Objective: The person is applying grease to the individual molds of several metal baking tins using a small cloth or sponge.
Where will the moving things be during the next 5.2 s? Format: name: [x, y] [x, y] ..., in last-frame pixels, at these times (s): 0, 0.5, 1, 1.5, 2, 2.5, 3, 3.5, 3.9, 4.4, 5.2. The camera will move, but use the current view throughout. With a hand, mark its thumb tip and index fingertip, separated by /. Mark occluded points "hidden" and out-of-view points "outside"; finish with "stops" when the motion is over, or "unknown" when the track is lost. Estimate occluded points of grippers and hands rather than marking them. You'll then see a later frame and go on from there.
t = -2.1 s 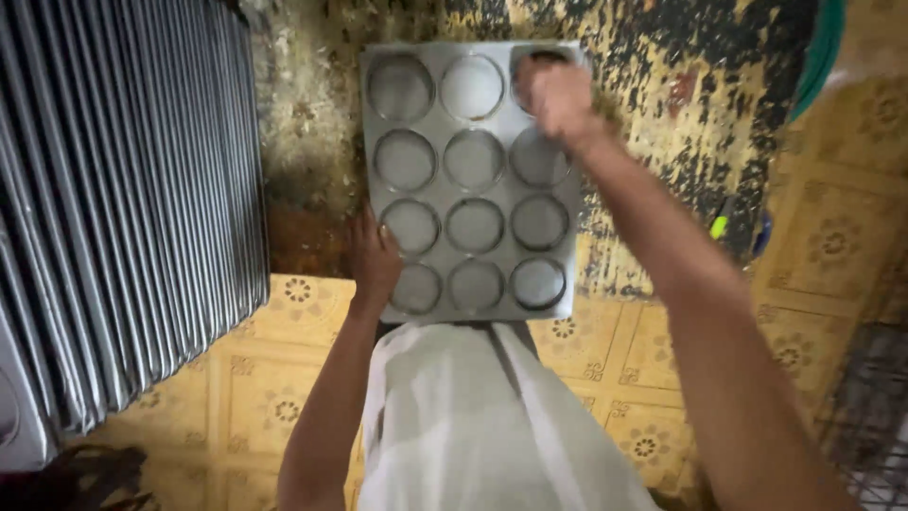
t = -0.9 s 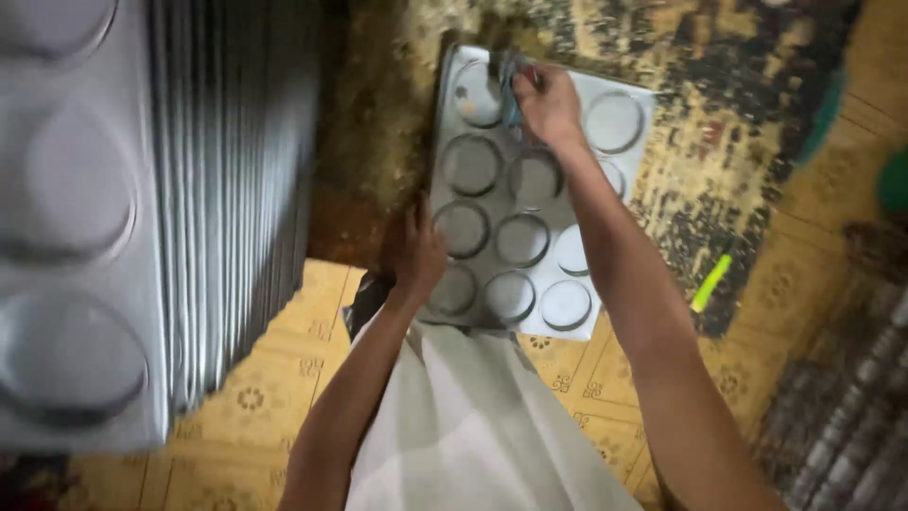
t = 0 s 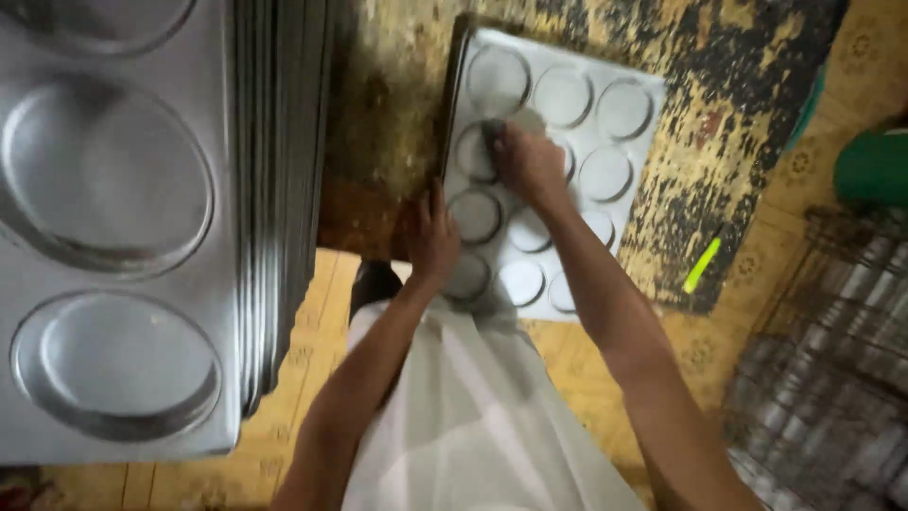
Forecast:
metal twelve-mold baking tin: [542, 182] [555, 195] [556, 196] [544, 191] [561, 204] [561, 206] [549, 202] [542, 203] [547, 206] [539, 209] [549, 205]
small dark greasing cloth: [495, 139] [493, 174] [561, 184] [611, 171] [618, 187] [602, 251] [546, 223] [536, 239] [469, 237] [477, 243] [539, 289]
left hand: [448, 212]/[440, 179] [460, 217]/[450, 186] [462, 219]/[452, 194] [455, 214]/[445, 186] [469, 219]/[460, 190] [479, 223]/[474, 194] [458, 220]/[449, 192] [450, 222]/[441, 193] [452, 255]/[441, 228] [441, 247]/[436, 221] [458, 225]/[446, 226]
right hand: [492, 141]/[501, 137] [506, 176]/[516, 179] [570, 182]/[567, 187] [614, 177]/[613, 170] [633, 210]/[632, 210] [608, 252]/[611, 254] [541, 235]/[550, 237] [540, 249]/[545, 238] [477, 244]/[476, 239] [466, 253]/[473, 248] [543, 302]/[540, 287]

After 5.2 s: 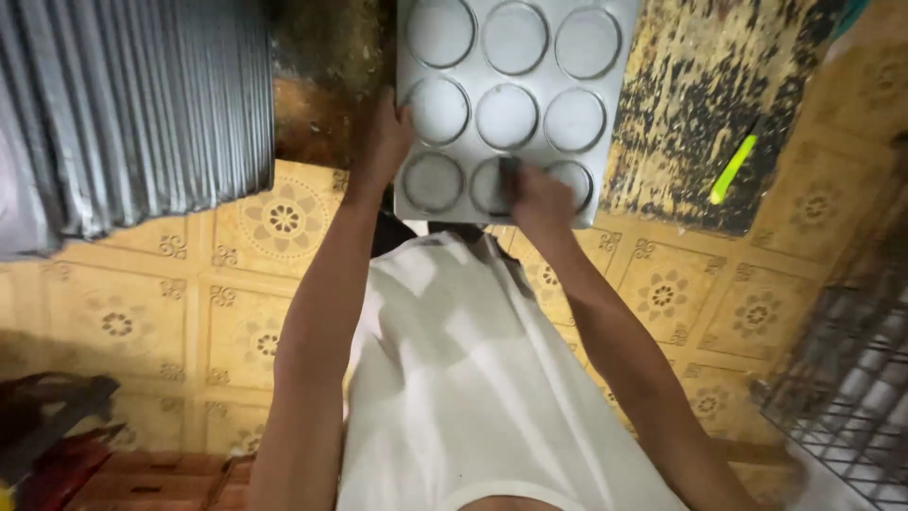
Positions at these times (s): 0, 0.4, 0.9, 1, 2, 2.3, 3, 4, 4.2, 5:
metal twelve-mold baking tin: [511, 77] [530, 83] [515, 69] [516, 63] [663, 178] hidden outside stops
metal twelve-mold baking tin: hidden hidden hidden hidden [539, 102] [511, 96] [508, 72] [514, 57] [505, 41] [530, 71]
small dark greasing cloth: [508, 182] [504, 174] [566, 190] [555, 183] [560, 187] [552, 177] [552, 155] outside outside [627, 54]
left hand: [407, 108]/[396, 112] [417, 109]/[403, 110] [409, 101]/[392, 97] [409, 94]/[396, 94] [351, 110]/outside unknown
right hand: [513, 196]/[509, 180] [487, 190]/[492, 195] [557, 207]/[570, 219] [549, 210]/[559, 217] [566, 176]/[569, 165] [555, 171]/[565, 166] [555, 150]/[568, 150] outside [544, 12]/outside [605, 63]/[616, 71]

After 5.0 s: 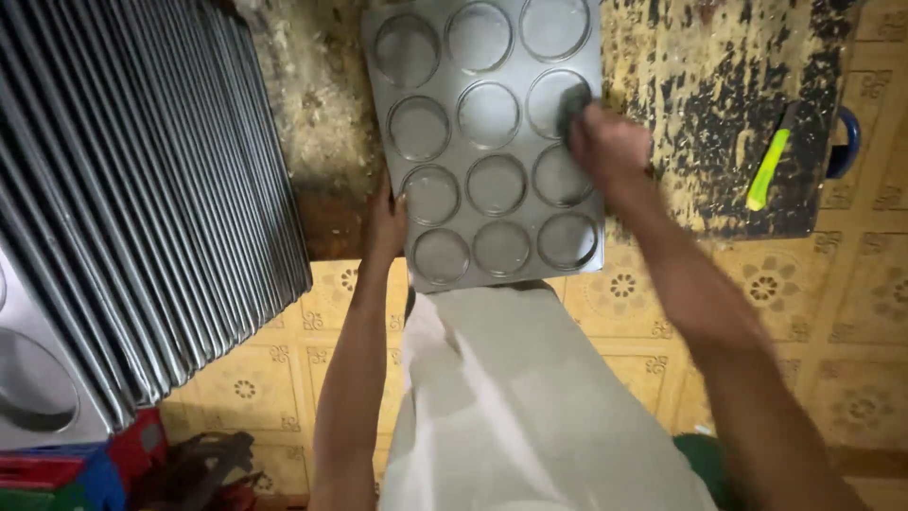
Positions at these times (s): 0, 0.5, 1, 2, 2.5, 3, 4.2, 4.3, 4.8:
metal twelve-mold baking tin: [491, 146] [492, 147] [470, 154] [511, 166] [494, 5] [336, 154] hidden hidden hidden
metal twelve-mold baking tin: hidden hidden hidden hidden [522, 163] [522, 163] [476, 140] stops
small dark greasing cloth: [573, 114] [567, 123] [490, 215] [638, 212] [640, 224] hidden [528, 11] [522, 18] [527, 31]
left hand: [405, 195]/[387, 167] [407, 195]/[388, 161] [388, 199]/[369, 166] [431, 223]/[404, 185] [519, 72]/[565, 24] [261, 147]/[273, 193] [391, 189]/[375, 175] stops
right hand: [555, 126]/[567, 132] [548, 151]/[561, 148] [481, 223]/[488, 220] [648, 187]/[661, 191] [641, 211]/[653, 203] [676, 184]/[677, 193] outside [511, 34]/[536, 52] [519, 39]/[543, 47]

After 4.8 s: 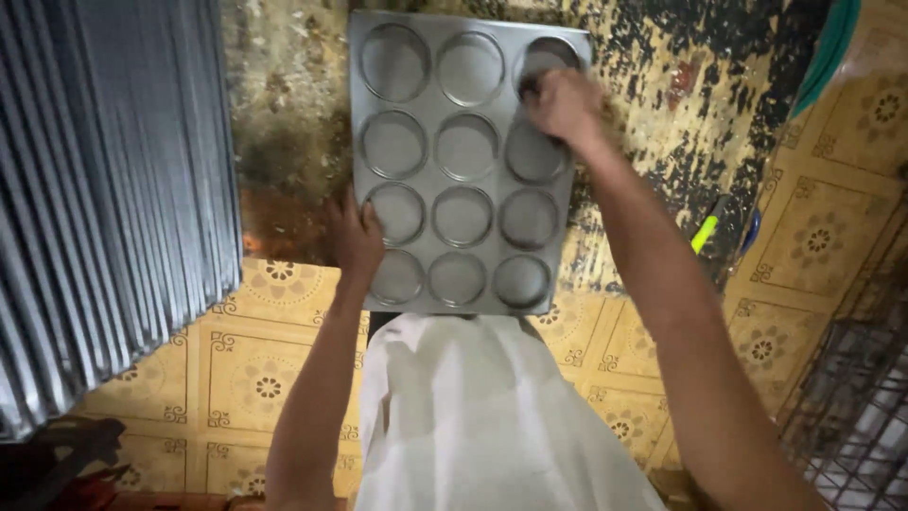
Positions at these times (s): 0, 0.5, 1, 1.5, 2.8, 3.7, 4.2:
small dark greasing cloth: [532, 88] [446, 50] [364, 71] [365, 134] [443, 167] [513, 219] [506, 241]
left hand: [367, 205]/[350, 184] [349, 203]/[333, 180] [348, 205]/[336, 185] [350, 210]/[334, 190] [356, 209]/[341, 190] [351, 205]/[333, 184] [362, 212]/[344, 191]
right hand: [523, 94]/[543, 107] [457, 50]/[457, 70] [362, 91]/[374, 76] [371, 140]/[378, 131] [445, 177]/[460, 173] [511, 215]/[521, 218] [499, 252]/[510, 244]

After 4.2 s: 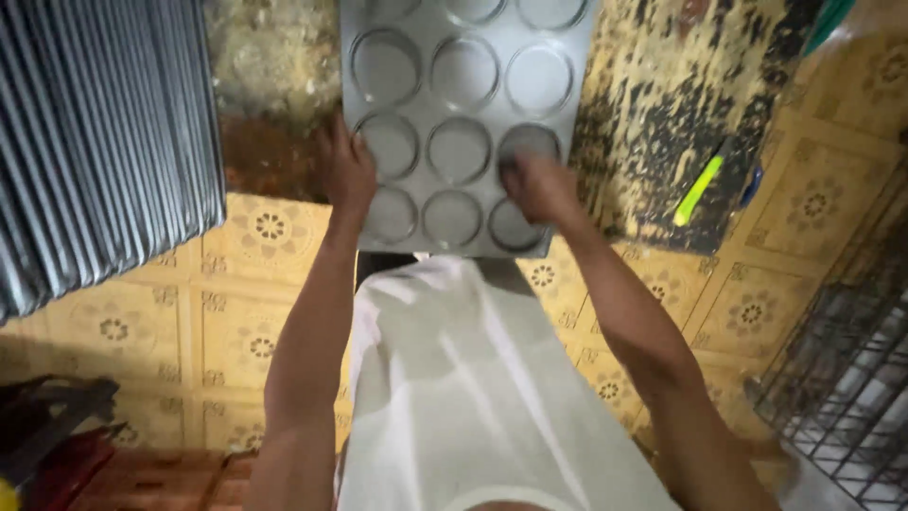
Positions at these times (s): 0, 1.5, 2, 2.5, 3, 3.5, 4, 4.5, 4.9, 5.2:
metal twelve-mold baking tin: [461, 111] [452, 112] [449, 114] [449, 112] [449, 115] [476, 138] [502, 148] [471, 193] [548, 99] outside
small dark greasing cloth: [511, 168] [365, 211] [384, 217] [422, 209] [448, 211] [505, 248] [530, 210] [593, 221] [565, 245] [510, 219]
left hand: [357, 136]/[338, 110] [340, 186]/[326, 144] [341, 194]/[327, 155] [333, 180]/[315, 143] [349, 164]/[326, 143] [362, 176]/[350, 172] [395, 195]/[375, 157] [426, 254]/[417, 195] [407, 299]/[460, 253] outside
right hand: [503, 178]/[515, 172] [362, 217]/[370, 214] [404, 236]/[401, 227] [412, 217]/[427, 202] [452, 223]/[455, 221] [500, 259]/[508, 256] [552, 217]/[551, 222] [607, 209]/[595, 201] [573, 219]/[571, 203] [524, 204]/[522, 203]

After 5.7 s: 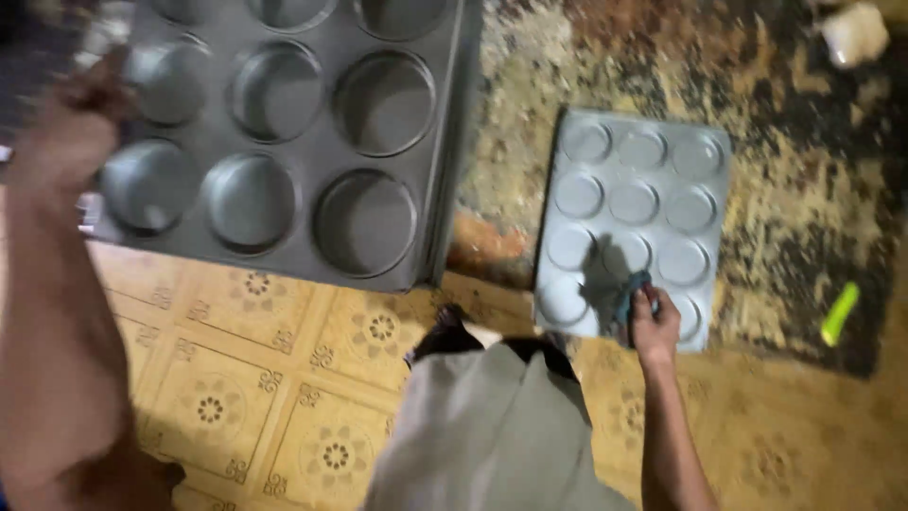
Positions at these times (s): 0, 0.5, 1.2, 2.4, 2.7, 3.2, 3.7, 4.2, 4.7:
metal twelve-mold baking tin: [281, 78] [294, 248] stops
metal twelve-mold baking tin: [631, 227] [630, 223] [625, 222] [646, 124] [617, 226] [647, 218] [647, 218] [626, 212] [626, 218]
small dark greasing cloth: [631, 305] [692, 299] [724, 302] [820, 330] [796, 274] [653, 262] [713, 231] [595, 142] [571, 193]
right hand: [641, 292]/[638, 292] [717, 289]/[710, 291] [727, 303]/[731, 307] [872, 336]/[817, 303] [813, 274]/[807, 271] [696, 267]/[711, 250] [728, 219]/[742, 232] [594, 155]/[586, 147] [561, 193]/[559, 176]

